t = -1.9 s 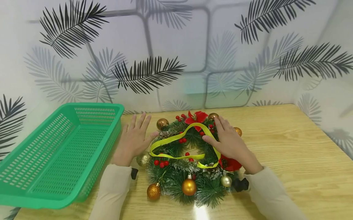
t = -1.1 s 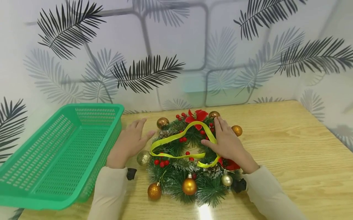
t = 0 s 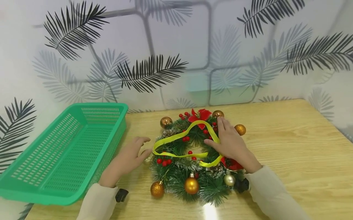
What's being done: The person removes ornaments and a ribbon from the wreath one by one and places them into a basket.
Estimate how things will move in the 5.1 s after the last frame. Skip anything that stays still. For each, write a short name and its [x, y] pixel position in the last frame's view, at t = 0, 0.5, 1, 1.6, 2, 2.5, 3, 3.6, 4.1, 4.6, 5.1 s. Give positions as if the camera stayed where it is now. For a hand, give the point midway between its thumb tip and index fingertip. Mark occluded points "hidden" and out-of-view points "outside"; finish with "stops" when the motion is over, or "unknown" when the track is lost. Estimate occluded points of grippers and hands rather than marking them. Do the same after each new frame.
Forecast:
pale gold glitter ball ornament: [148, 156] [147, 156] [146, 156] [143, 150] [144, 148] [153, 143] [145, 138] [113, 131] [97, 127] [87, 124] [84, 122]
left hand: [154, 142] [155, 149] [154, 152] [150, 147] [152, 143] [161, 138] [153, 132] [125, 124] [111, 120] [103, 117] [99, 115]

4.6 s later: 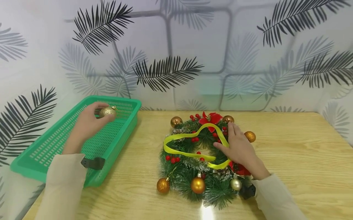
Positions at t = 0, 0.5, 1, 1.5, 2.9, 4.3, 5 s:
pale gold glitter ball ornament: [108, 113] [105, 112] [107, 116] [125, 123] stops
left hand: [119, 110] [115, 109] [117, 114] [119, 115] [142, 105] [166, 117] [171, 117]

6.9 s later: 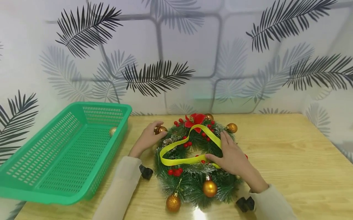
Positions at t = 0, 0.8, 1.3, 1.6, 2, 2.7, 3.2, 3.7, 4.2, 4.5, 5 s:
shiny bronze ball ornament: [161, 131] [160, 130] [159, 126] [159, 124] [156, 121] [137, 115] [136, 118] [147, 125] [136, 120] [128, 121] [120, 123]
green plastic basket: [71, 151] [71, 151] [71, 151] [71, 151] [71, 151] [70, 151] [72, 151] [84, 150] stops
left hand: [167, 126] [165, 127] [163, 123] [164, 121] [160, 118] [143, 112] [142, 114] [152, 120] [143, 116] [135, 117] [127, 118]

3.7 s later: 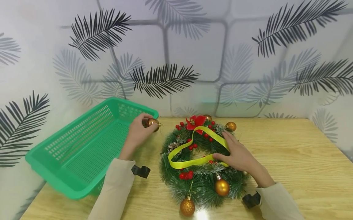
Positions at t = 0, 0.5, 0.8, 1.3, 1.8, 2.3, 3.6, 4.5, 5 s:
shiny bronze ball ornament: [153, 125] [142, 120] [135, 121] [127, 122] [129, 125] hidden [114, 143] stops
left hand: [157, 120] [148, 116] [141, 117] [134, 118] [134, 121] [136, 120] [173, 125] [172, 129] [172, 131]

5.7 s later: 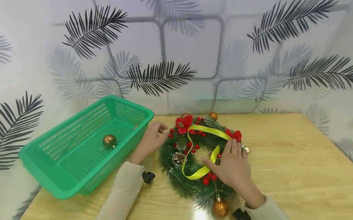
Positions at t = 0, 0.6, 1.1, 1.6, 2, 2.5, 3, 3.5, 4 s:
shiny bronze ball ornament: [185, 116] [185, 116] [185, 116] [185, 116] [185, 116] [185, 116] [185, 116] [178, 128] [178, 128]

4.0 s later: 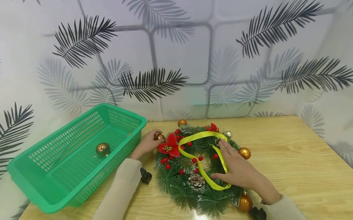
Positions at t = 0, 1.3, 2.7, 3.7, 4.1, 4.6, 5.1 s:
shiny bronze ball ornament: [159, 137] [157, 134] [136, 128] [117, 130] [117, 133] hidden hidden
left hand: [165, 133] [164, 127] [148, 117] [131, 120] [130, 123] [130, 124] [134, 124]

